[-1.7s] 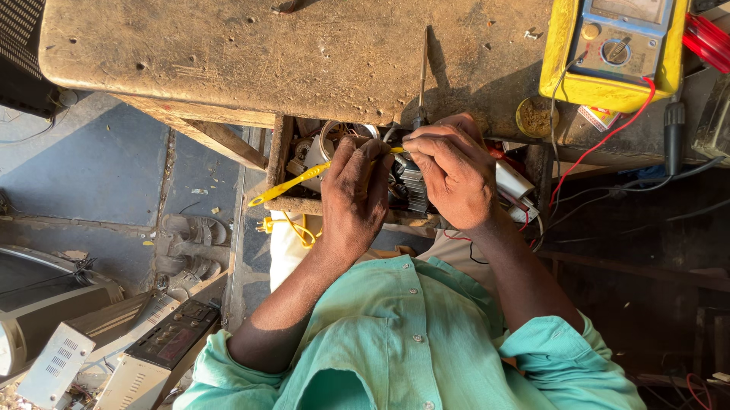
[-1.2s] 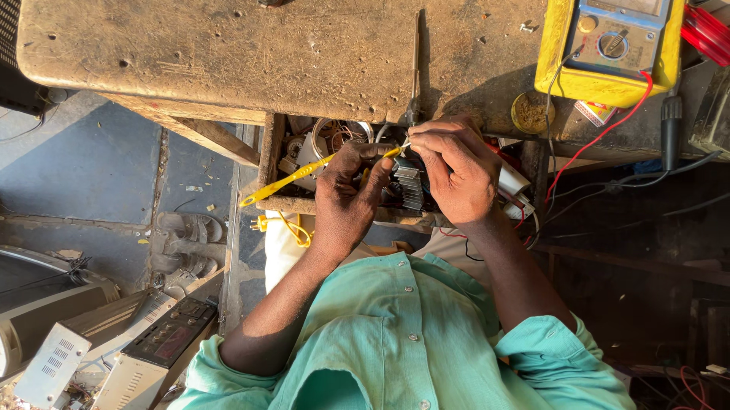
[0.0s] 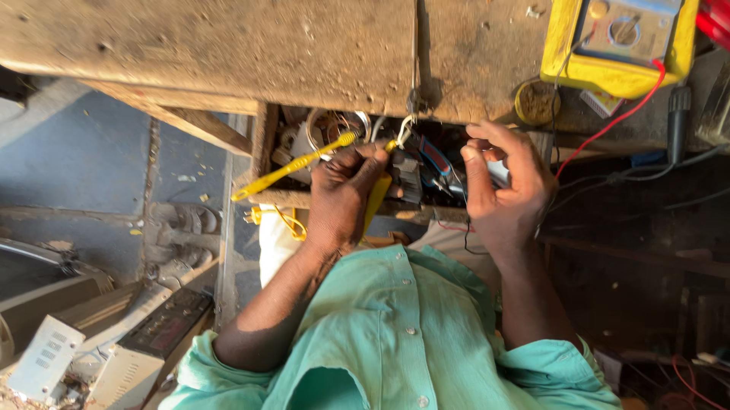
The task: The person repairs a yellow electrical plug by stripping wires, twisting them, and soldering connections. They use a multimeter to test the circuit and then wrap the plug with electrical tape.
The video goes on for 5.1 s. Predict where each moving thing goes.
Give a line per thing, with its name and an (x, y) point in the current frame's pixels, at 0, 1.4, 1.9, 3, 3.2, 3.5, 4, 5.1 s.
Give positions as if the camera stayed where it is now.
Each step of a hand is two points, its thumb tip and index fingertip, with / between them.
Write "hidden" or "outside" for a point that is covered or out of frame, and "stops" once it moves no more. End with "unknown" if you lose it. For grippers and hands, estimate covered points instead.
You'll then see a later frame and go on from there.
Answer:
yellow soldering iron handle with cord: (378, 194) (371, 197) (377, 195) (387, 194) (390, 195) (390, 194) (390, 193) (360, 191)
wire cutter with blue and red handles: (436, 159) (490, 181) (437, 223) (432, 183) (437, 183) (436, 182) (443, 177) (451, 189)
left hand: (381, 152)/(390, 149) (372, 155)/(381, 152) (380, 159)/(386, 149) (393, 167)/(396, 152) (396, 168)/(399, 152) (398, 168)/(401, 151) (396, 165)/(400, 151) (339, 148)/(343, 132)
right hand: (473, 147)/(482, 123) (510, 178)/(508, 172) (422, 245)/(421, 229) (427, 214)/(432, 181) (427, 211)/(435, 177) (429, 199)/(429, 192) (429, 205)/(426, 191) (357, 237)/(363, 229)

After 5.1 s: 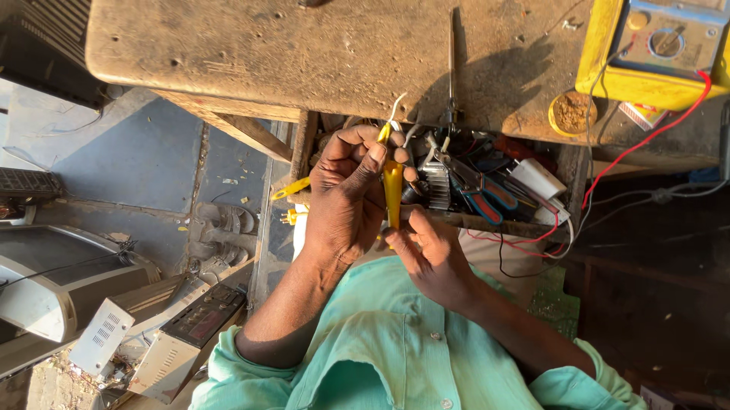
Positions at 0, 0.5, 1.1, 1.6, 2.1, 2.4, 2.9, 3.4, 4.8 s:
yellow soldering iron handle with cord: (392, 191) (408, 180) (432, 197) (426, 199) (449, 200) (453, 200) (462, 203) (444, 207) (418, 194)
left hand: (375, 149)/(378, 134) (405, 184)/(414, 157) (437, 207)/(446, 177) (443, 200)/(450, 188) (452, 206)/(457, 195) (455, 209)/(460, 193) (457, 218)/(466, 193) (459, 219)/(466, 200) (431, 200)/(429, 194)
right hand: (388, 236)/(393, 229) (418, 215)/(422, 209) (470, 193)/(468, 167) (480, 206)/(485, 190) (475, 206)/(475, 198) (481, 207)/(483, 185) (473, 204)/(479, 196) (470, 226)/(474, 194) (511, 188)/(522, 174)

